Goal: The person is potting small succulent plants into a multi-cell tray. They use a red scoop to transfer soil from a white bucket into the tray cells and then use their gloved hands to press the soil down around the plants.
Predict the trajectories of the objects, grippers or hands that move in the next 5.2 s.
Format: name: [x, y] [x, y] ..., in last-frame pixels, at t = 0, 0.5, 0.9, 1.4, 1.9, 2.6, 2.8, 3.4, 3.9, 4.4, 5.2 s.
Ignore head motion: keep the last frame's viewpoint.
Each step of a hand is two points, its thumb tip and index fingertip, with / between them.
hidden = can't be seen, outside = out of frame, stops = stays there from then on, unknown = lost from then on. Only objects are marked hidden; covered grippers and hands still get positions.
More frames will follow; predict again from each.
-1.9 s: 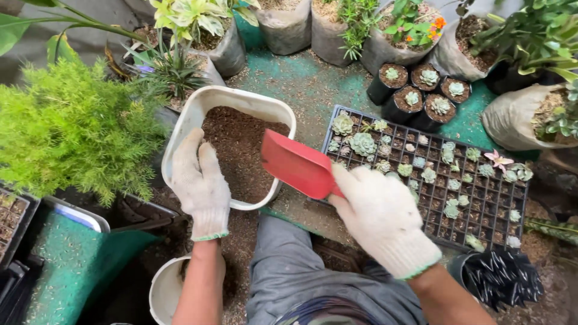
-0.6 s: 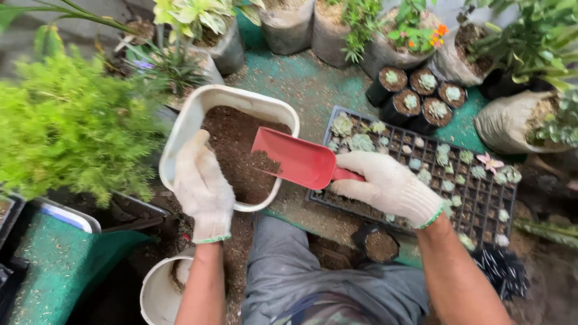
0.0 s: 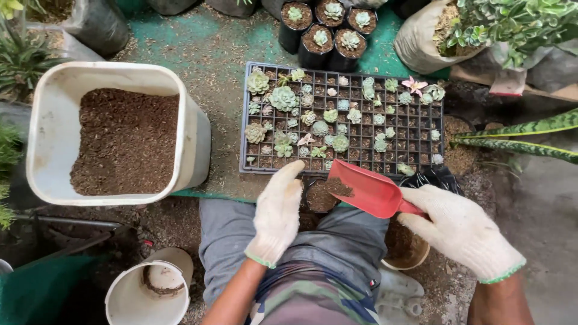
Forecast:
red plastic scoop: [372, 192] [358, 202] [362, 183] [166, 145] [150, 144] stops
left hand: [297, 190]/[300, 167] [305, 182]/[310, 172] [293, 180]/[298, 167] [250, 198]/[253, 184] [300, 195]/[287, 175] [320, 186]/[315, 173] [318, 182]/[319, 173] [316, 181]/[316, 177] [319, 179]/[316, 180] [316, 182]/[312, 183] [322, 178]/[319, 179]
right hand: [406, 221]/[394, 198] [402, 225]/[404, 208] [397, 211]/[405, 194] [204, 189]/[198, 171] [338, 186]/[331, 162] [324, 187]/[327, 173] [324, 187]/[325, 175] [319, 185]/[322, 173] [324, 187]/[328, 170] [340, 196]/[338, 182] [329, 184]/[326, 177]

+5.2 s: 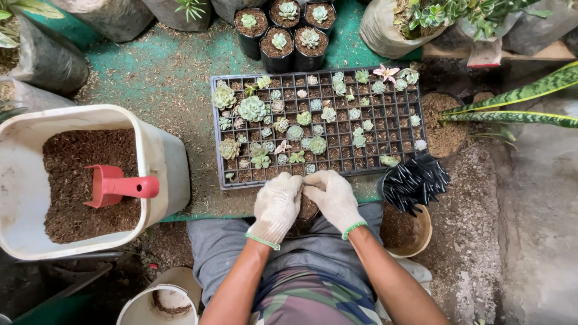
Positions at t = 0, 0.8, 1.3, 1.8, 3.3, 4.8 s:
small black planting bag of soil: [306, 205] [306, 200] [309, 193] [309, 195] [308, 196] [315, 199]
left hand: [300, 187]/[297, 188] [292, 186]/[293, 186] [304, 190]/[294, 171] [286, 187]/[291, 176] [294, 189]/[292, 179] [306, 184]/[307, 183]
right hand: [308, 192]/[304, 185] [318, 198]/[316, 185] [313, 202]/[318, 177] [322, 194]/[318, 180] [313, 191]/[315, 180] [314, 188]/[316, 184]

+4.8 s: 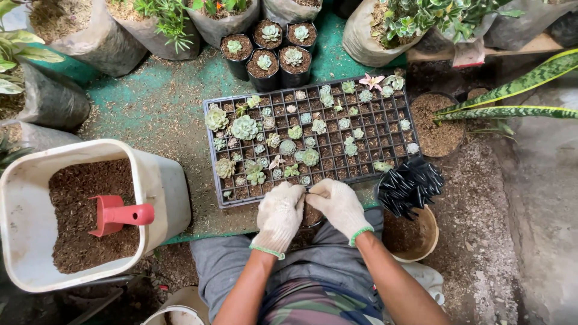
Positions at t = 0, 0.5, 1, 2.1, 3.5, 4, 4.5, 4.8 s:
left hand: [301, 197]/[302, 196] [295, 194]/[294, 191] [285, 208]/[283, 200] [298, 213]/[289, 198] [299, 199]/[300, 196] [300, 198]/[299, 198] [298, 199]/[299, 198] [292, 208]/[291, 206]
right hand: [310, 201]/[311, 196] [316, 211]/[322, 201] [312, 202]/[311, 196] [304, 212]/[313, 195] [307, 200]/[307, 190] [306, 197]/[304, 192] [318, 214]/[323, 203] [322, 201]/[312, 189]

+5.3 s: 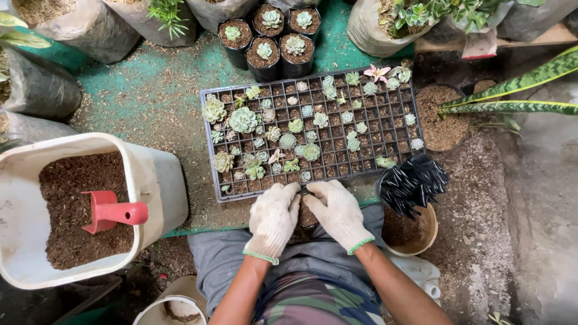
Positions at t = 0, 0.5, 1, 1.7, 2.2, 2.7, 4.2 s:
right hand: [306, 199]/[307, 189] [304, 201]/[306, 190] [323, 203]/[319, 196] [310, 199]/[313, 196] [318, 219]/[329, 206] [316, 198]/[311, 185] [318, 200]/[313, 193]

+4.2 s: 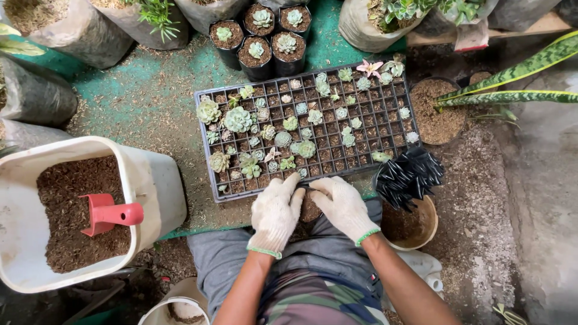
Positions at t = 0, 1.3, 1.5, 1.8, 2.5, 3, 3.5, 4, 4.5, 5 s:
left hand: [300, 191]/[298, 183] [291, 194]/[288, 186] [298, 193]/[294, 182] [297, 192]/[296, 189] [295, 187]/[298, 182] [289, 194]/[290, 191] [301, 201]/[288, 185] [300, 206]/[285, 188] [297, 207]/[285, 188] [292, 202]/[290, 187]
right hand: [315, 196]/[310, 188] [313, 196]/[315, 184] [310, 195]/[312, 183] [310, 193]/[309, 181] [301, 189]/[302, 180] [317, 194]/[314, 183] [309, 201]/[317, 185] [306, 202]/[316, 186] [299, 197]/[310, 181] [313, 203]/[319, 196]

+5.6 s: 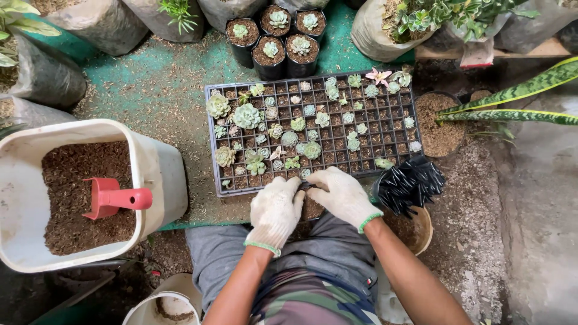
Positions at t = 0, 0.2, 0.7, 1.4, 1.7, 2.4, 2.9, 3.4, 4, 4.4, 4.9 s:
left hand: [301, 194]/[299, 187] [300, 187]/[295, 189] [297, 198]/[290, 190] [297, 194]/[292, 185] [300, 189]/[302, 183] [295, 195]/[294, 196] [303, 189]/[300, 188] [296, 191]/[292, 198] [304, 186]/[304, 185] [302, 186]/[302, 187] [295, 192]/[294, 189]
right hand: [312, 193]/[309, 183] [304, 189]/[304, 179] [315, 207]/[322, 190] [310, 193]/[312, 181] [305, 193]/[309, 178] [317, 198]/[315, 182] [306, 192]/[309, 180] [317, 208]/[315, 190] [312, 193]/[315, 183] [313, 198]/[318, 185] [311, 202]/[316, 193]

